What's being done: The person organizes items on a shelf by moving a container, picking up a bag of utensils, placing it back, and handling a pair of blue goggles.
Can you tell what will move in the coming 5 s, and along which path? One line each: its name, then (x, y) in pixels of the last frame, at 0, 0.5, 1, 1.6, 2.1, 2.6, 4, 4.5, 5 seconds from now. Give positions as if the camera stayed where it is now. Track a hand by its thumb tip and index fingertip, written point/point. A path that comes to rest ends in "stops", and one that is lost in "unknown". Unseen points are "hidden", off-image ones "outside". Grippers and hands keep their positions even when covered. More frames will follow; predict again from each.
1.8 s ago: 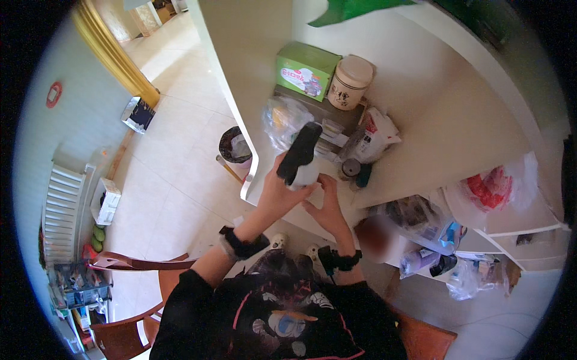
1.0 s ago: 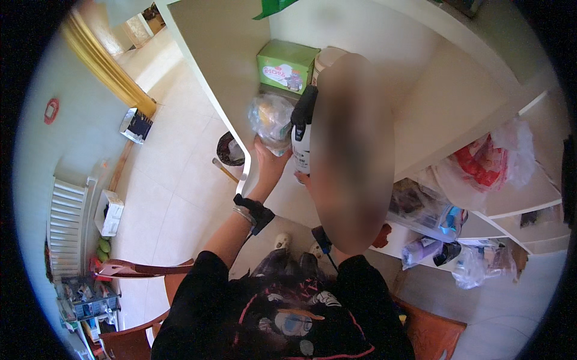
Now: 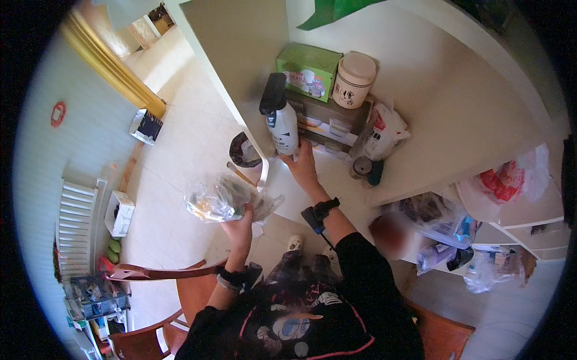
white spray bottle with black trigger: (282, 121) (270, 109) (282, 120) stops
clear plastic bag of chopsticks: (221, 200) (229, 197) (293, 212) (413, 250) (425, 248) (442, 260) (445, 251) (449, 252) (453, 253)
left hand: (249, 205)/(232, 194) (250, 204)/(240, 194) (308, 228)/(297, 202) (404, 269)/(414, 248) (401, 261)/(410, 240) (412, 278)/(420, 260) (420, 276)/(424, 252) (419, 275)/(423, 246) (424, 275)/(431, 249)
right hand: (280, 157)/(297, 138) (276, 151)/(300, 136) (323, 236)/(317, 216) (391, 269)/(412, 252) (411, 280)/(427, 259) (415, 271)/(430, 257) (411, 271)/(421, 257) (413, 263)/(431, 251) (404, 266)/(424, 252)

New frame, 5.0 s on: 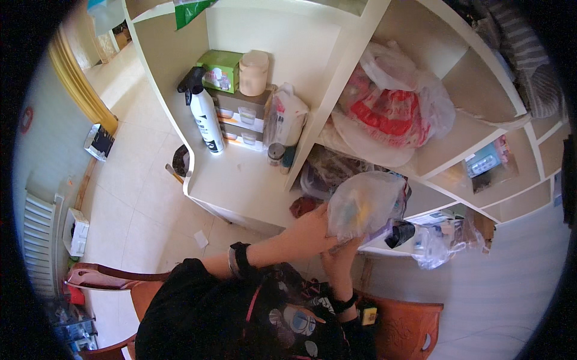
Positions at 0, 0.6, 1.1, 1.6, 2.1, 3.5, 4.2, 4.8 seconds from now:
clear plastic bag of chopsticks: (364, 207) (354, 222) (291, 200) (235, 204) (222, 191) (265, 179) (245, 153) (232, 136)
left hand: (342, 237)/(346, 211) (322, 234)/(315, 224) (271, 216)/(269, 211) (221, 204)/(221, 206) (213, 197)/(215, 197) (255, 178)/(256, 182) (229, 163)/(231, 158) (225, 143)/(227, 141)
right hand: (326, 236)/(345, 220) (321, 243)/(333, 228) (277, 228)/(291, 206) (242, 225)/(247, 204) (262, 218)/(265, 203) (278, 220)/(281, 206) (266, 224)/(271, 206) (274, 225)/(277, 208)

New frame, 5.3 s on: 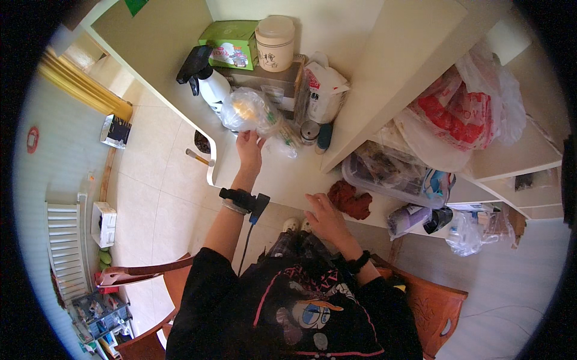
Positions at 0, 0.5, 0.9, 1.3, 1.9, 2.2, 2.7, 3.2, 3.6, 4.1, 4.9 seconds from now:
clear plastic bag of chopsticks: (258, 119) (255, 124) (256, 123) (262, 163) (259, 151) (260, 153) (253, 151) (254, 165) (255, 167) (275, 202) (301, 197)
purple roll of bags in clear wrap: (408, 219) (408, 219) (408, 219) (408, 219) (408, 219) (408, 219) (408, 219) (408, 219) (408, 219) (408, 219) (401, 207)
left hand: (253, 130)/(253, 125) (267, 139)/(255, 139) (273, 128)/(257, 121) (262, 158)/(259, 160) (260, 157)/(255, 167) (260, 155)/(252, 159) (258, 157)/(256, 151) (263, 153)/(262, 150) (263, 162)/(264, 156) (266, 222)/(271, 196) (287, 218)/(283, 192)
right hand: (307, 213)/(310, 195) (309, 212)/(311, 195) (311, 215)/(313, 199) (307, 206)/(308, 190) (286, 168)/(282, 149) (283, 168)/(275, 153) (274, 162)/(273, 149) (275, 172)/(273, 160) (277, 175)/(271, 154) (281, 203)/(276, 191) (395, 203)/(407, 212)

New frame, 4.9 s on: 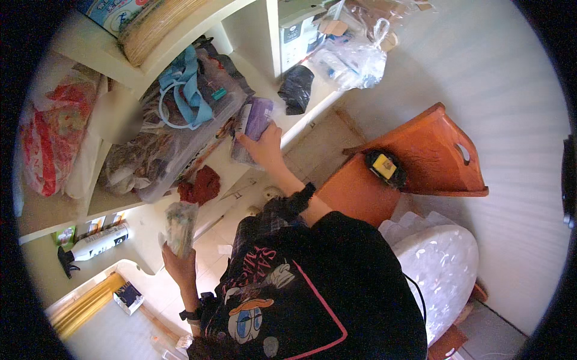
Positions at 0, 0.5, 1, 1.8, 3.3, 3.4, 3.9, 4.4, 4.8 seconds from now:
clear plastic bag of chopsticks: (180, 227) (177, 234) (153, 262) (154, 287) (179, 239) (178, 239) (172, 239) (171, 239) (185, 270)
purple roll of bags in clear wrap: (252, 129) (271, 149) (177, 222) (123, 209) (116, 222) stops
black roll of bags: (296, 89) (296, 89) (296, 89) (296, 89) (298, 87) (296, 86) (313, 84) (248, 167) (180, 206)
left hand: (189, 250)/(166, 240) (185, 254)/(164, 248) (167, 278)/(149, 278) (167, 299)/(153, 300) (181, 259)/(160, 250) (181, 259)/(160, 251) (177, 258)/(157, 251) (172, 259)/(155, 248) (183, 279)/(163, 251)
right hand: (241, 135)/(271, 121) (265, 151)/(283, 131) (182, 234)/(175, 198) (133, 222)/(132, 192) (288, 79)/(303, 73) (288, 77)/(305, 71) (304, 78)/(331, 73) (262, 175)/(253, 133) (188, 226)/(184, 181)

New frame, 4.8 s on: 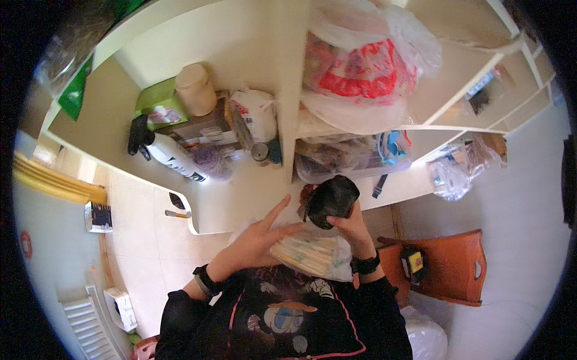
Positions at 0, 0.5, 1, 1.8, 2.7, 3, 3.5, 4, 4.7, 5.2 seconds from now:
clear plastic bag of chopsticks: (308, 252) (298, 248) (255, 227) (189, 226) (237, 204) (250, 186) (241, 186) (241, 191) (235, 182) (240, 189)
black roll of bags: (331, 201) (302, 208) (253, 202) (242, 161) stops
left hand: (288, 259)/(301, 225) (277, 262)/(288, 223) (251, 254)/(247, 219) (197, 250)/(187, 228) (235, 218)/(239, 191) (248, 194)/(249, 175) (240, 202)/(236, 183) (238, 206)/(235, 186) (223, 195)/(220, 183) (222, 193)/(217, 183)
right hand: (324, 219)/(332, 184) (300, 231)/(306, 184) (259, 221)/(262, 184) (240, 169)/(252, 157) (293, 190)/(288, 181) (285, 199)/(277, 187) (274, 195)/(269, 180) (263, 196)/(255, 185) (256, 206)/(247, 193) (371, 213)/(375, 220)

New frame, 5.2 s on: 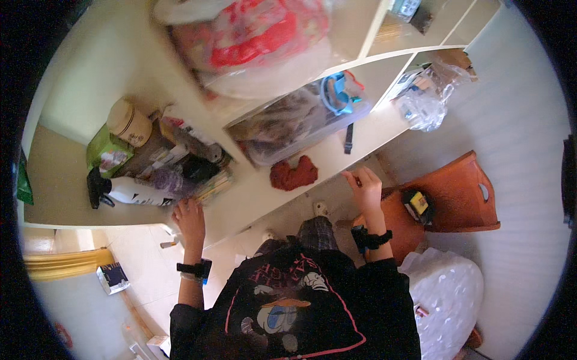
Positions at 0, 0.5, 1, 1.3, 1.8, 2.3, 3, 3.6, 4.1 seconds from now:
dark red cloth: (294, 174) (294, 174) (293, 178) (306, 167) (342, 146) stops
blue goggles with strap: (338, 94) (338, 94) (338, 94) (338, 94) (338, 94) (338, 94) (362, 78) (383, 118) (439, 145)
left hand: (199, 207)/(190, 199) (238, 195)/(228, 185) (271, 189)/(257, 186) (265, 182)/(256, 183) (267, 176)/(248, 176) (330, 149)/(322, 133) (357, 90)/(358, 75) (373, 149)/(383, 132) (399, 155)/(403, 142)
right hand: (347, 173)/(355, 179) (389, 143)/(392, 145) (368, 152)/(370, 153) (364, 152)/(364, 150) (371, 139)/(371, 137) (363, 135)/(364, 132) (384, 138)/(385, 133) (395, 110)/(382, 108) (483, 146)/(476, 140)

